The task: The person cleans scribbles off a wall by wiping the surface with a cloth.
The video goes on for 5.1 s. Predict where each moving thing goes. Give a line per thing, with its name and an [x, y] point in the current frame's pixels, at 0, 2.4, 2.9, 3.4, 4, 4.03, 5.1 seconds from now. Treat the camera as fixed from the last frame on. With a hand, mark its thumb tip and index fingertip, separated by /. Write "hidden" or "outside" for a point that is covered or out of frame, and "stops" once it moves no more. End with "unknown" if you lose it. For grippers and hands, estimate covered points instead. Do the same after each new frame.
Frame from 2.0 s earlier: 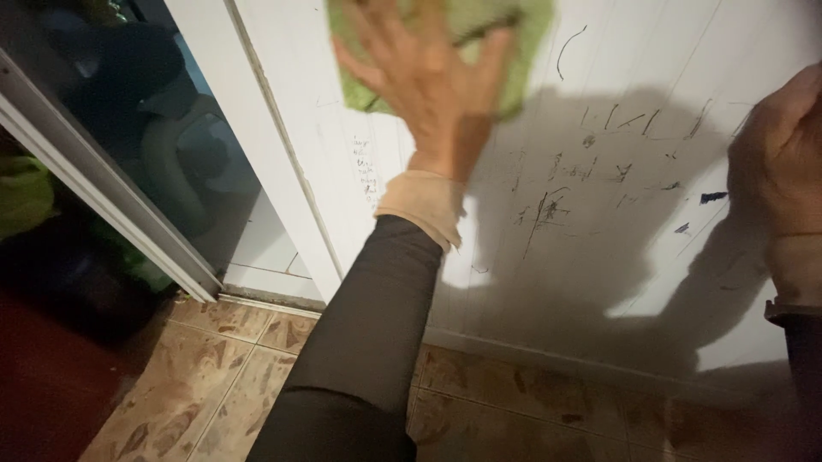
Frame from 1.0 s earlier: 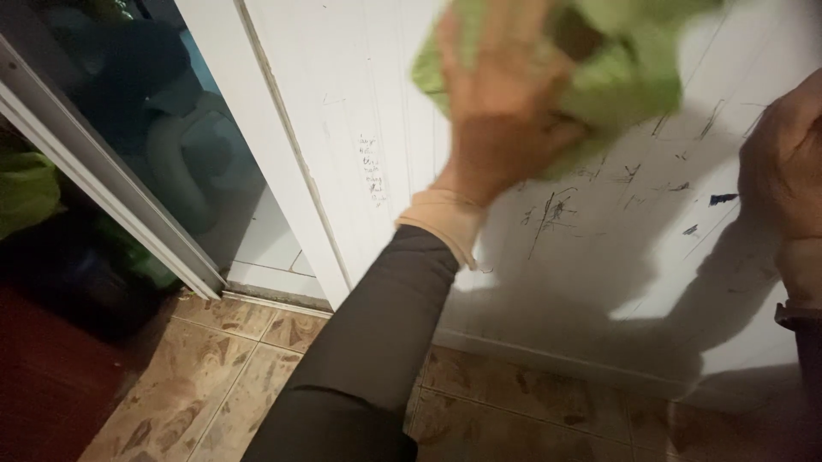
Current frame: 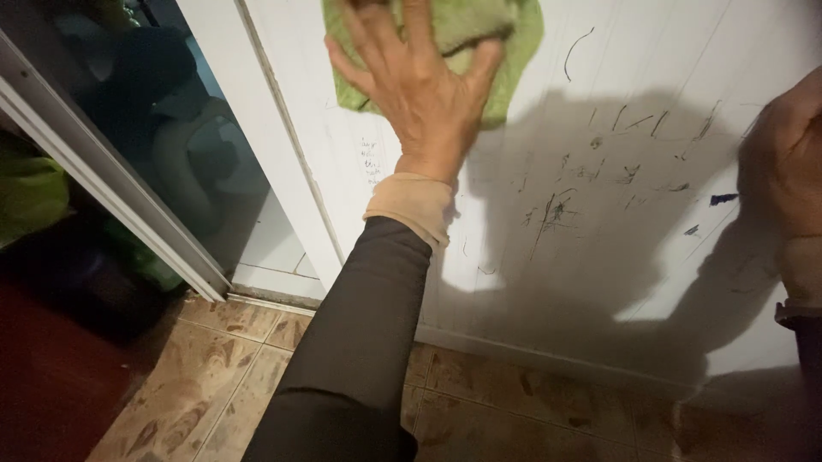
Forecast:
green cloth: [437, 49] [491, 47] [556, 64] [573, 51] [522, 51] [542, 58] [472, 49]
left hand: [500, 46]/outside [545, 61]/outside [592, 95]/[565, 14] [614, 86]/outside [587, 40]/outside [603, 58]/outside [545, 68]/outside

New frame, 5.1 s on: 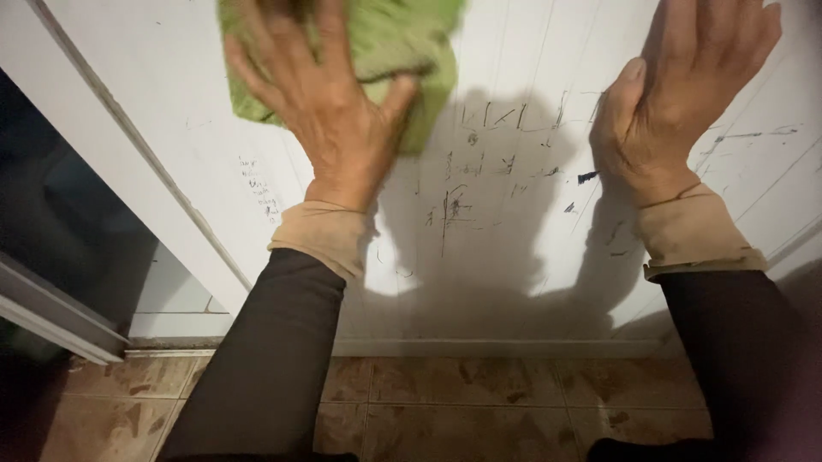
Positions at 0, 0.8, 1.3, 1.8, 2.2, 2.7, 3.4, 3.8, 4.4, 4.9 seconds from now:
green cloth: [347, 62] [442, 65] [438, 61] [494, 75] [471, 73] [472, 68] [481, 165] [499, 100] [500, 77] [508, 67]
left hand: [423, 75]/outside [497, 99]/[471, 12] [498, 105]/[472, 24] [482, 112]/[494, 56] [452, 81]/[462, 35] [445, 103]/[459, 56] [466, 187]/[469, 158] [487, 151]/[490, 97] [476, 124]/[489, 74] [476, 121]/[496, 76]
right hand: [638, 75]/outside [626, 87]/[642, 15] [625, 92]/outside [581, 85]/[595, 28] [503, 105]/[518, 75] [455, 146]/[480, 73] [485, 183]/[484, 140] [502, 153]/[509, 91] [509, 135]/[512, 77] [499, 143]/[518, 69]

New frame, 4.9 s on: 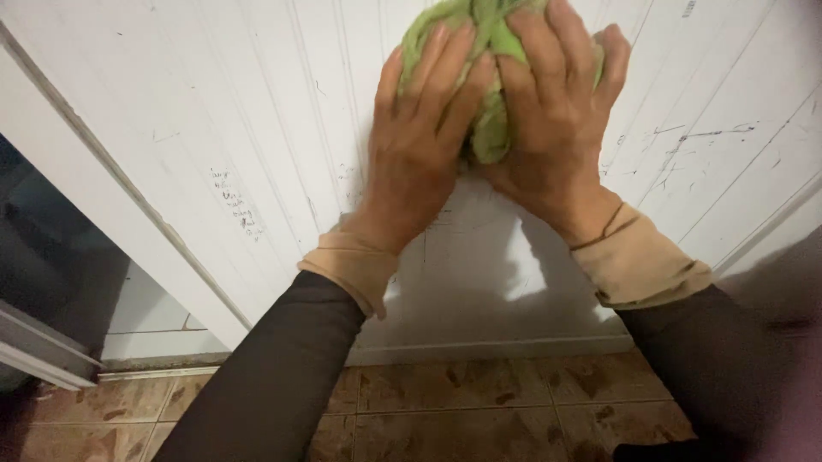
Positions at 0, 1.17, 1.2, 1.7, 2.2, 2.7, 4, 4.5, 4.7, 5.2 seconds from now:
green cloth: [488, 67] [606, 52] [631, 44] [598, 175] [566, 192] [587, 154] [571, 206] [610, 176] [610, 203] [591, 238]
left hand: [457, 122]/[476, 77] [501, 168]/[504, 84] [500, 167]/[505, 85] [493, 152]/[511, 83] [504, 158]/[525, 90] [513, 153]/[535, 85] [525, 144]/[544, 87] [538, 177]/[576, 133] [546, 181]/[589, 124] [552, 191]/[591, 126]
right hand: [481, 144]/[498, 69] [625, 95]/[656, 31] [637, 85]/[683, 10] [583, 188]/[640, 143] [544, 223]/[594, 163] [575, 185]/[621, 139] [562, 219]/[594, 173] [575, 211]/[643, 149] [596, 212]/[660, 165] [564, 246]/[631, 197]

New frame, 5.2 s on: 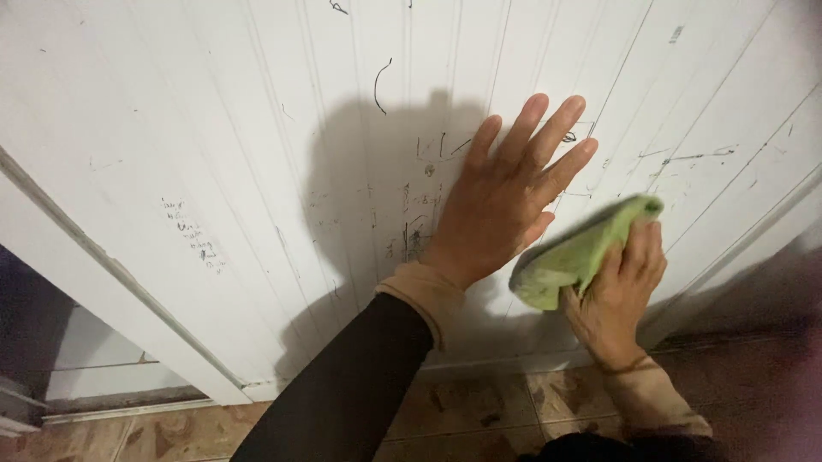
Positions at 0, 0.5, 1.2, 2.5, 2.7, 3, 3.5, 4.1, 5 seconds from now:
green cloth: [586, 254] [648, 197] [644, 203] [587, 254] [588, 256] [636, 168] [760, 126] [611, 306] [808, 145]
right hand: [559, 262]/[623, 213] [613, 235]/[695, 189] [619, 219]/[691, 186] [569, 269]/[629, 230] [567, 267]/[626, 228] [597, 204]/[673, 159] [717, 158]/[807, 138] [599, 301]/[644, 290] [756, 172]/outside

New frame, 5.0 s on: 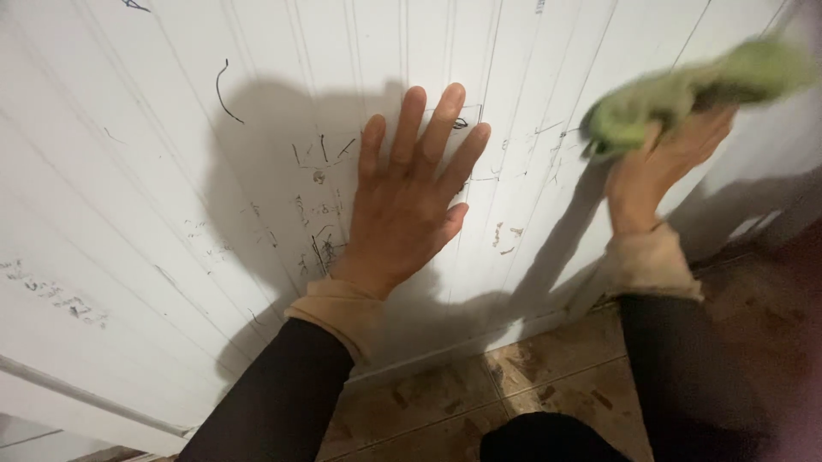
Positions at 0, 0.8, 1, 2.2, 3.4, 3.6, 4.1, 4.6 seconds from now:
green cloth: [687, 95] [671, 110] [651, 46] [594, 42] [546, 73] [562, 94] [473, 314] [483, 150]
left hand: [454, 200]/[481, 136] [450, 198]/[483, 135] [451, 197]/[486, 137] [449, 197]/[485, 136] [451, 196]/[483, 132] [434, 185]/[469, 119] [421, 170]/[473, 127] [444, 180]/[451, 116]
right hand: [648, 126]/[707, 116] [635, 149]/[698, 129] [675, 102]/[748, 74] [628, 77]/[716, 30] [560, 82]/[646, 22] [528, 139]/[598, 95] [478, 310]/[494, 276] [495, 27]/outside

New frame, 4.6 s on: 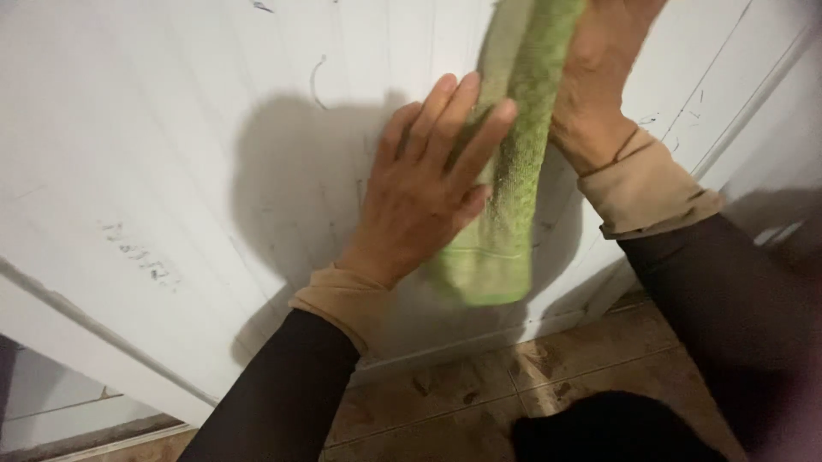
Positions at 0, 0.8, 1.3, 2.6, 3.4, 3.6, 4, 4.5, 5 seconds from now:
green cloth: [514, 148] [510, 156] [506, 164] [460, 178] [520, 167] [453, 229] [537, 166] [526, 161] [489, 172]
left hand: [478, 173]/[491, 111] [360, 162]/[382, 106] [376, 170]/[389, 111] [394, 189]/[375, 100] [397, 184]/[377, 105] [391, 181]/[375, 106] [387, 182]/[375, 108] [402, 191]/[387, 115] [487, 297]/[522, 281]
right hand: [533, 30]/outside [545, 56]/outside [532, 73]/outside [455, 170]/[459, 105] [526, 112]/[585, 48] [462, 207]/[461, 168] [522, 133]/[584, 57] [528, 112]/[577, 30] [462, 163]/[488, 100]

